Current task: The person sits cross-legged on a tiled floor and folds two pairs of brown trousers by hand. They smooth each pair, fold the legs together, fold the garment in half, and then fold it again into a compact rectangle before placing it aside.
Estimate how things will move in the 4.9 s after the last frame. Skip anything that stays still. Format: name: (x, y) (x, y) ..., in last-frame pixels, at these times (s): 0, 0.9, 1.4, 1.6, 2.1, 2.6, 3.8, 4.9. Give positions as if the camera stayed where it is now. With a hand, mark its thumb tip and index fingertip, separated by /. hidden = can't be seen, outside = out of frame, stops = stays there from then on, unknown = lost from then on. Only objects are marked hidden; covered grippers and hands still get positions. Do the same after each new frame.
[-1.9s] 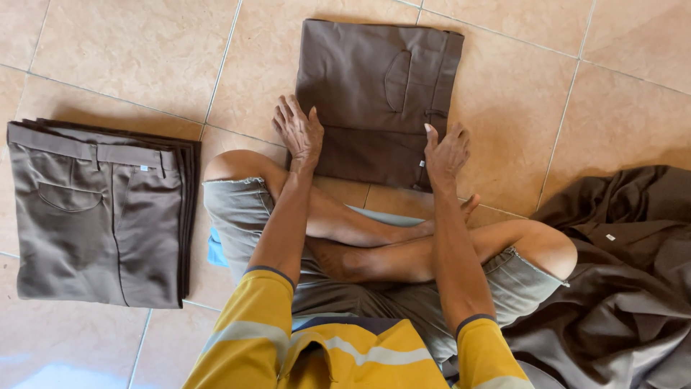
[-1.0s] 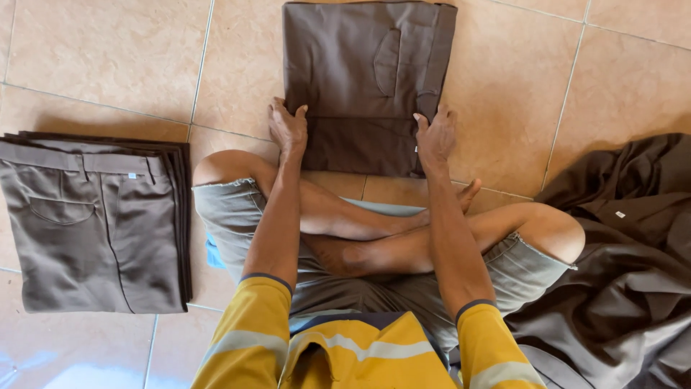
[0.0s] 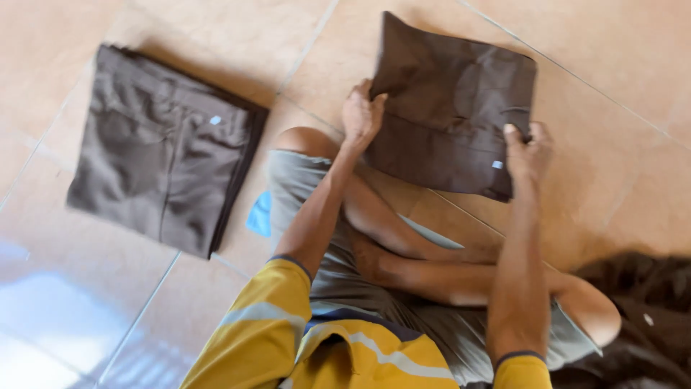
brown trousers: (449, 108) outside (7, 153) (4, 149) (273, 180) stops
left hand: (385, 95)/(368, 80) outside (138, 218)/(148, 227) (143, 222)/(154, 232) (153, 212)/(114, 234) (376, 110)/(341, 72) outside (674, 335)/outside
right hand: (509, 125)/(524, 129) (164, 31)/(185, 27) (211, 116)/(201, 88) (209, 115)/(197, 91) (219, 104)/(223, 71) (505, 135)/(543, 120) outside outside

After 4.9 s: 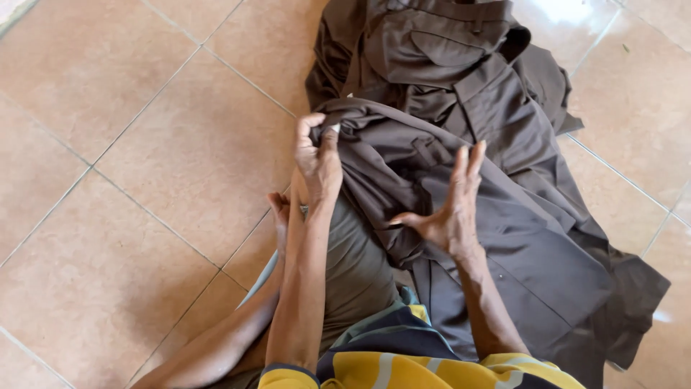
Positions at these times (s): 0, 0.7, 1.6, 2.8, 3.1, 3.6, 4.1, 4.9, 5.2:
brown trousers: (405, 168) (239, 133) (182, 277) (193, 249) (189, 259) (214, 235) (176, 243) (168, 248) (142, 268)
left hand: (331, 124)/(324, 114) (130, 150)/(117, 156) (118, 337)/(115, 364) (135, 297)/(121, 303) (183, 311)/(140, 322) (232, 305)/(200, 280) (198, 288)/(142, 287) (225, 286)/(203, 267) (179, 278)/(125, 263)
right hand: (389, 221)/(462, 144) (321, 122)/(321, 110) (196, 256)/(180, 199) (254, 280)/(246, 277) (234, 264)/(207, 251) (236, 161)/(228, 163) (226, 177)/(230, 166) (202, 222)/(205, 215) (188, 252)/(184, 251)

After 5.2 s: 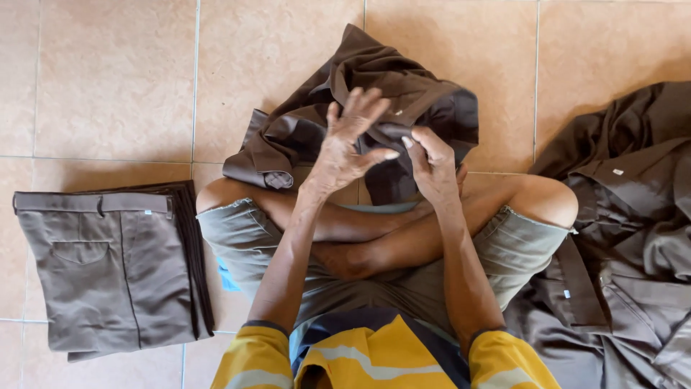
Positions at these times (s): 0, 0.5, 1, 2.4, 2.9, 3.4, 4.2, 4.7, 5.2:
brown trousers: (367, 113) (360, 113) (350, 114) (362, 111) (339, 108) (355, 124) (350, 81) (352, 92) (350, 88)
left hand: (397, 153)/(386, 102) (286, 105)/(282, 110) (251, 114)/(260, 117) (414, 123)/(426, 116) (401, 109)/(389, 96) (409, 110)/(398, 97) (204, 112)/(198, 119) (184, 134)/(179, 137) (169, 125)/(165, 122)
right hand: (407, 140)/(406, 136) (396, 148)/(402, 134) (361, 208)/(375, 174) (428, 151)/(429, 136) (356, 171)/(349, 164) (324, 158)/(334, 161) (412, 161)/(411, 136) (428, 120)/(429, 101) (489, 65)/(489, 72)

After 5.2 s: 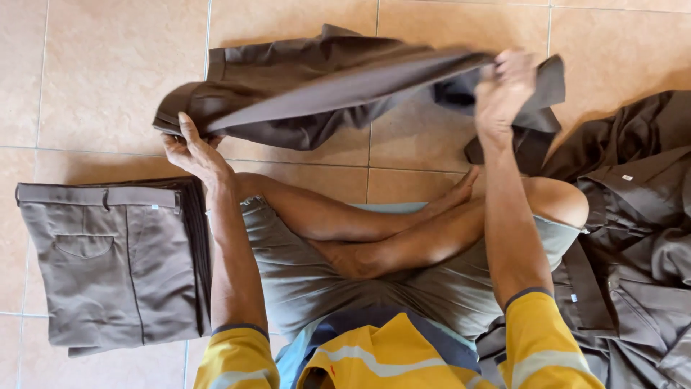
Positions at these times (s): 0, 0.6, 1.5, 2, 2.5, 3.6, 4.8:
brown trousers: (367, 86) (375, 108) (362, 112) (351, 110) (357, 110) (348, 123) (340, 124)
left hand: (183, 117)/(177, 114) (186, 135)/(179, 146) (177, 127)/(177, 138) (174, 127)/(169, 138) (179, 129)/(174, 140) (173, 134)/(172, 148) (170, 137)/(173, 149)
right hand: (505, 68)/(506, 74) (502, 129)/(506, 126) (452, 117)/(476, 82) (422, 151)/(417, 146) (486, 172)/(481, 166) (418, 187)/(403, 175) (397, 189)/(382, 190)

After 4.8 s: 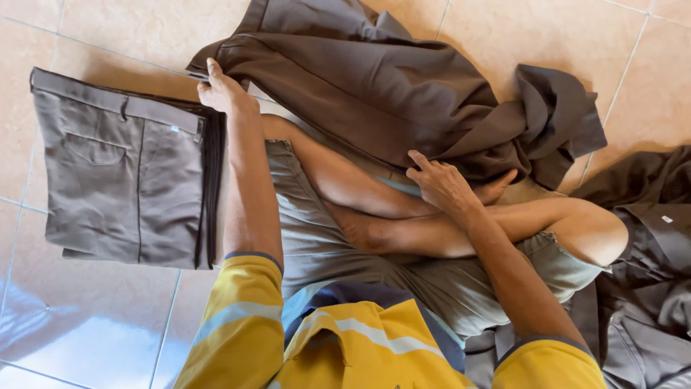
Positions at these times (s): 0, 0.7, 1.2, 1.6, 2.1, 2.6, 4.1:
brown trousers: (389, 92) (392, 88) (407, 82) (405, 74) (333, 63) (400, 71) (378, 79)
left hand: (208, 61)/(207, 76) (206, 64)/(206, 78) (372, 108)/(361, 67) (368, 63)/(398, 34) (285, 20)/(299, 7) (272, 62)/(279, 38) (268, 80)/(274, 56)
right hand: (427, 175)/(412, 172) (439, 154)/(438, 154) (451, 131)/(448, 133) (441, 110)/(440, 102) (396, 140)/(380, 118) (491, 125)/(482, 93) (468, 94)/(462, 67)

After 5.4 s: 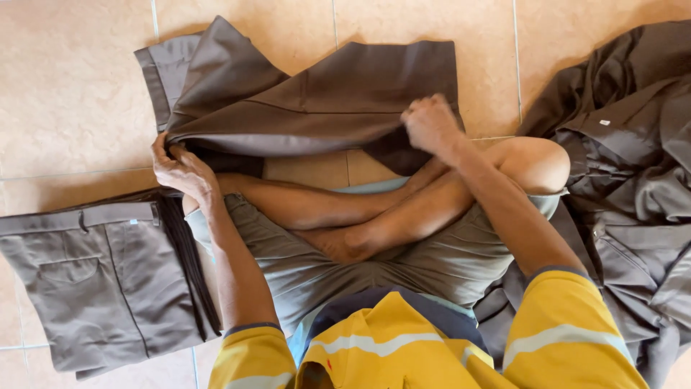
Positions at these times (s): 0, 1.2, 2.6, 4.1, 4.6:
brown trousers: (308, 106) (299, 89) (303, 93) (301, 95) (294, 97)
left hand: (170, 151)/(166, 134) (197, 147)/(200, 134) (235, 114)/(225, 116) (283, 140)/(272, 111) (293, 145)/(285, 117)
right hand: (412, 133)/(413, 127) (416, 125)/(412, 117) (441, 89)/(449, 88) (443, 90)/(458, 75) (429, 78)/(437, 73)

